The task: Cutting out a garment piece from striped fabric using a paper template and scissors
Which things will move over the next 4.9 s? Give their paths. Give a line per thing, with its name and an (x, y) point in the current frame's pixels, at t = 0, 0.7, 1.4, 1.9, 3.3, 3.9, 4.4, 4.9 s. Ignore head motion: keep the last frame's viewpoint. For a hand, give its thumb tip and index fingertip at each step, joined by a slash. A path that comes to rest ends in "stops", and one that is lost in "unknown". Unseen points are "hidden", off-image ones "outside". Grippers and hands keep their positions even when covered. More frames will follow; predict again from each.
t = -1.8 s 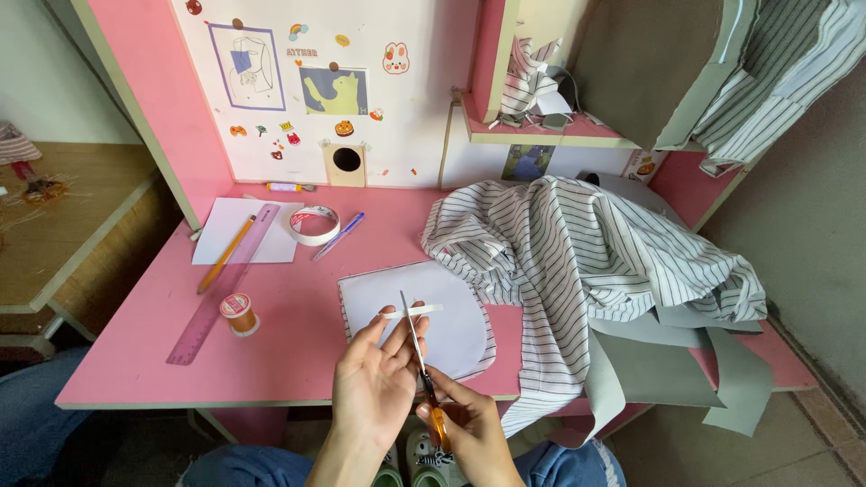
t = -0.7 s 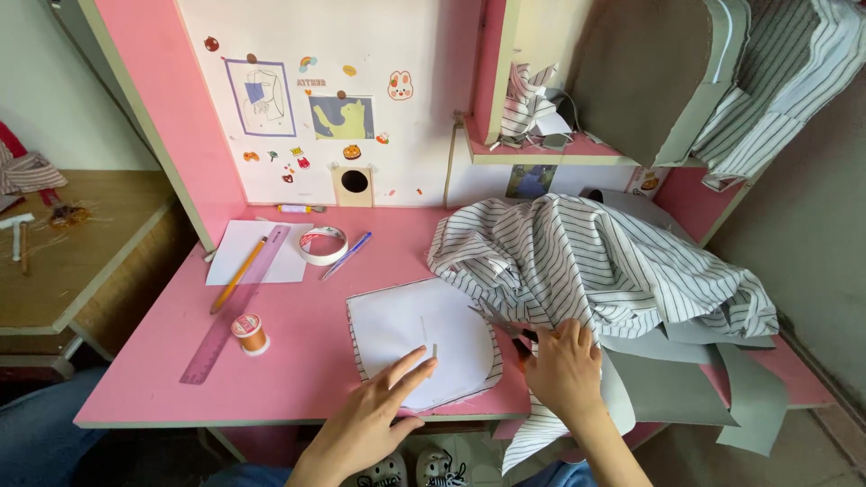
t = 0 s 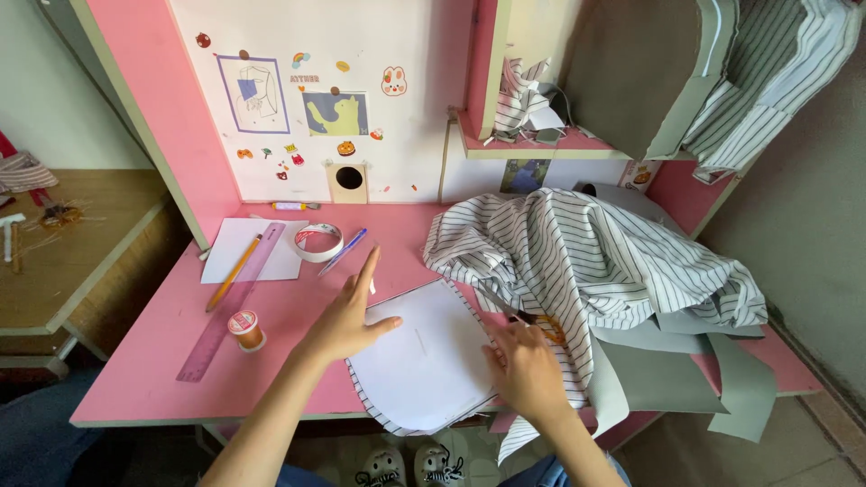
white paper template: (421, 354) (407, 306) (423, 349) (435, 379) stops
cut striped fabric piece: (419, 361) (404, 314) (410, 334) stops
small white tape strip: (372, 285) (360, 220) (402, 351) (399, 350) (394, 379) (414, 387) hidden hidden
small white tape strip: (378, 261) (313, 150) hidden hidden (370, 358) (399, 374) hidden hidden
left hand: (398, 321)/(377, 248) (366, 259)/(315, 155) (402, 400)/(380, 328) (402, 392)/(388, 324) (418, 409)/(372, 365) (426, 418)/(397, 376) (433, 391)/(406, 332) (429, 384)/(406, 325)
right hand: (487, 349)/(483, 312) (487, 348)/(487, 329) (437, 400)/(436, 369) (428, 383)/(435, 382) (429, 387)/(438, 380) (434, 377)/(434, 376) (440, 371)/(434, 373) (440, 371)/(437, 373)

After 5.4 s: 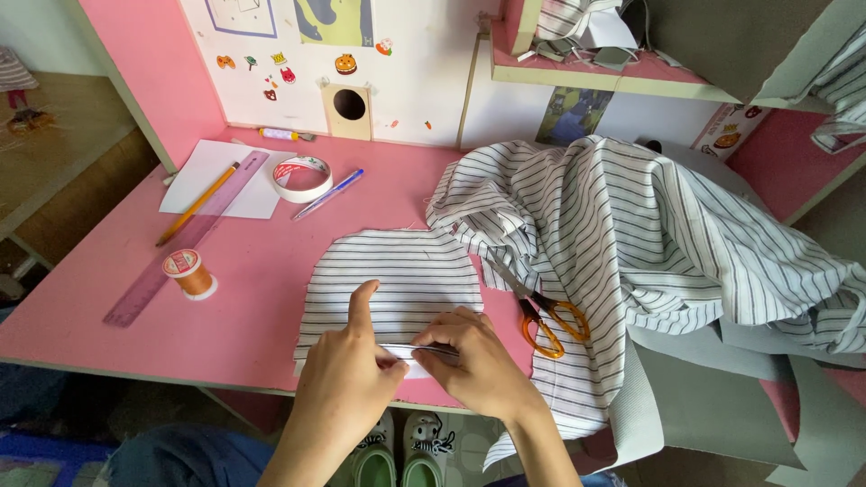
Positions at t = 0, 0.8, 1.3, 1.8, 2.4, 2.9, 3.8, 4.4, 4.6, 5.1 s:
cut striped fabric piece: (392, 296) (394, 297) (392, 298) (391, 298) (387, 297) (384, 299) (377, 315) stops
small white tape strip: hidden hidden hidden (379, 320) (236, 204) (297, 246) stops
left hand: (396, 367)/(374, 286) (394, 367)/(376, 284) (388, 383)/(409, 293) (385, 369)/(376, 336) (267, 235)/(234, 211) (398, 288)/(395, 226) (363, 393)/(338, 271) (367, 393)/(338, 268) (374, 394)/(328, 267) (370, 398)/(322, 270)
right hand: (415, 356)/(413, 357) (417, 355)/(410, 358) (418, 357)/(406, 353) (417, 357)/(409, 356) (410, 361)/(407, 360) (408, 343)/(409, 363) (407, 329)/(420, 331) (365, 337)/(409, 279) (371, 333)/(426, 275) (373, 276)/(409, 234)

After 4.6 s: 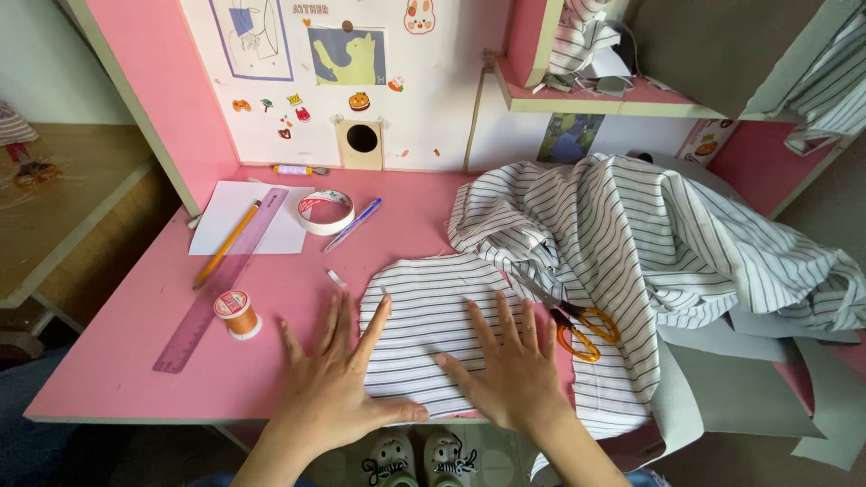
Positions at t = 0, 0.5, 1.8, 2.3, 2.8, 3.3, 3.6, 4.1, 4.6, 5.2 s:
cut striped fabric piece: (440, 335) (440, 335) (434, 354) (422, 371) (438, 354) (444, 345) stops
small white tape strip: hidden hidden hidden (229, 305) (260, 264) (309, 252) (356, 259) hidden hidden (350, 316)
left hand: (426, 414)/(386, 295) (425, 418)/(379, 298) (424, 315)/(403, 251) (254, 347)/(233, 300) (355, 355)/(261, 256) (377, 333)/(307, 255) (397, 339)/(357, 266) (471, 282)/(474, 240) (474, 285)/(460, 222) (385, 405)/(351, 321)
right hand: (434, 353)/(468, 294) (425, 300)/(444, 258) (455, 435)/(493, 354) (462, 421)/(428, 406) (510, 334)/(497, 294) (404, 410)/(391, 340) (448, 326)/(464, 282) (440, 332)/(463, 285) (437, 336)/(463, 284) (425, 390)/(434, 369)

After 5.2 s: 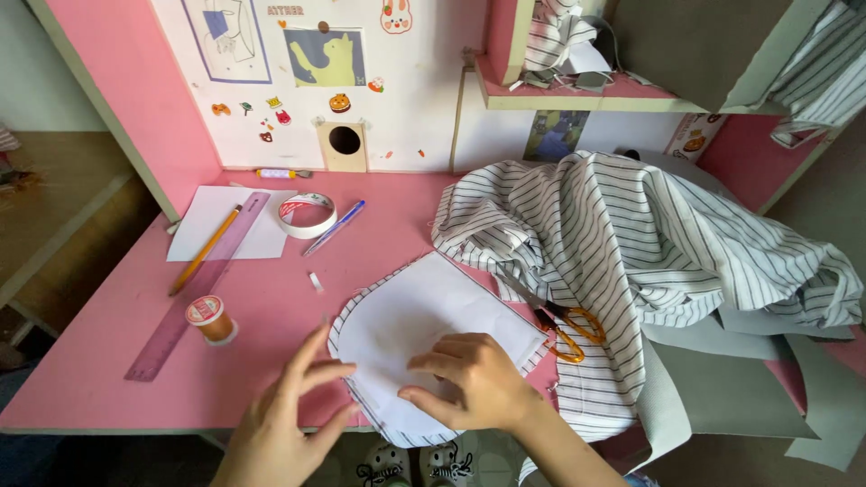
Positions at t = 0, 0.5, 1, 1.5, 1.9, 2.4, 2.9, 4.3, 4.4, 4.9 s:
small white tape strip: (325, 321) (346, 349) (424, 406) (427, 407) (427, 410) (424, 413) hidden hidden hidden hidden
left hand: (362, 412)/(325, 326) (372, 425)/(345, 354) (416, 414)/(420, 406) (430, 412)/(424, 397) (432, 407)/(403, 390) (433, 409)/(404, 390) (425, 406)/(418, 403) (311, 397)/(312, 377) (400, 428)/(401, 424) (440, 408)/(434, 398)
right hand: (399, 396)/(410, 374) (428, 429)/(431, 420) (432, 404)/(434, 403) (434, 400)/(431, 401) (433, 396)/(434, 407) (442, 419)/(438, 409) (443, 416)/(441, 410) (442, 415)/(445, 406) (441, 409)/(442, 401) (442, 396)/(439, 402)

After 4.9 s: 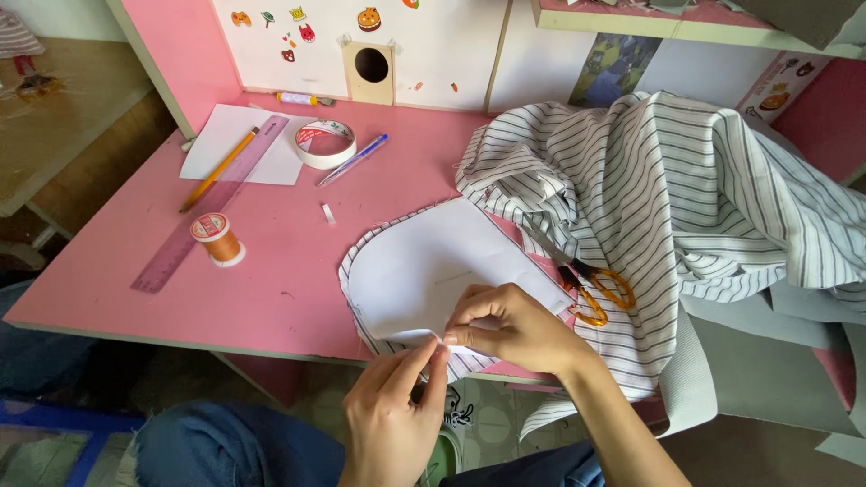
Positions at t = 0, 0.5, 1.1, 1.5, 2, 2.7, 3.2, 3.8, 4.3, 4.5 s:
white paper template: (444, 276) (445, 275) (447, 275) (447, 274) (449, 273) (463, 265) (445, 258) (429, 255) stops
cut striped fabric piece: (441, 289) (441, 289) (441, 289) (441, 289) (447, 286) (460, 275) (431, 266) stops
left hand: (443, 351)/(437, 341) (439, 360)/(443, 337) (441, 359)/(441, 346) (441, 355)/(442, 347) (438, 359)/(442, 344) (435, 337)/(436, 323) (409, 321)/(415, 314) (389, 324)/(400, 309) stops
right hand: (447, 340)/(443, 346) (454, 358)/(442, 353) (450, 351)/(439, 351) (450, 349)/(437, 351) (450, 347)/(437, 346) (447, 320)/(435, 322) (426, 311)/(413, 313) (407, 311)/(397, 316) stops

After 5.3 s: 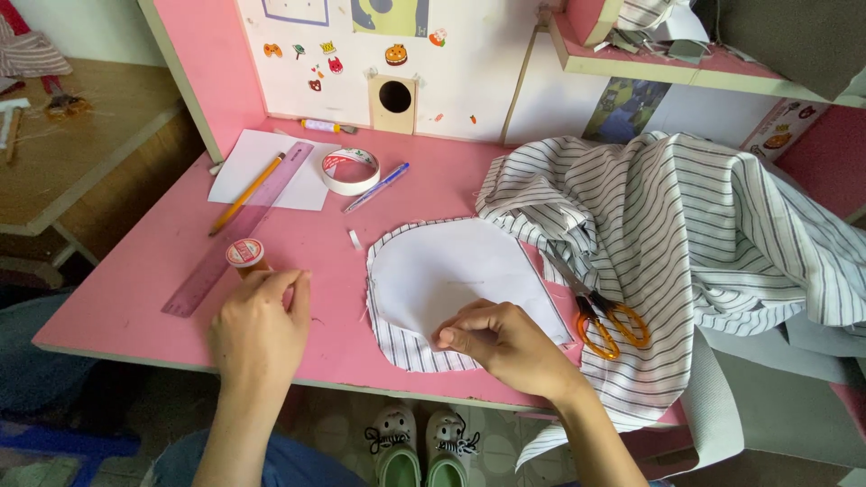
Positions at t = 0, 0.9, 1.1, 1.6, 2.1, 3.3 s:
white paper template: (460, 284) (468, 285) (468, 285) (465, 287) (438, 314) (443, 295)
cut striped fabric piece: (457, 295) (457, 295) (457, 295) (461, 294) (436, 321) (442, 300)
left hand: (302, 277)/(299, 280) (451, 349)/(485, 304) (433, 364)/(468, 296) (434, 351)/(435, 242) (424, 298)/(439, 243) (439, 287)/(447, 237)
right hand: (440, 336)/(432, 350) (442, 423)/(464, 326) (475, 389)/(439, 345) (456, 386)/(434, 358) (451, 371)/(455, 303) (430, 304)/(455, 249)

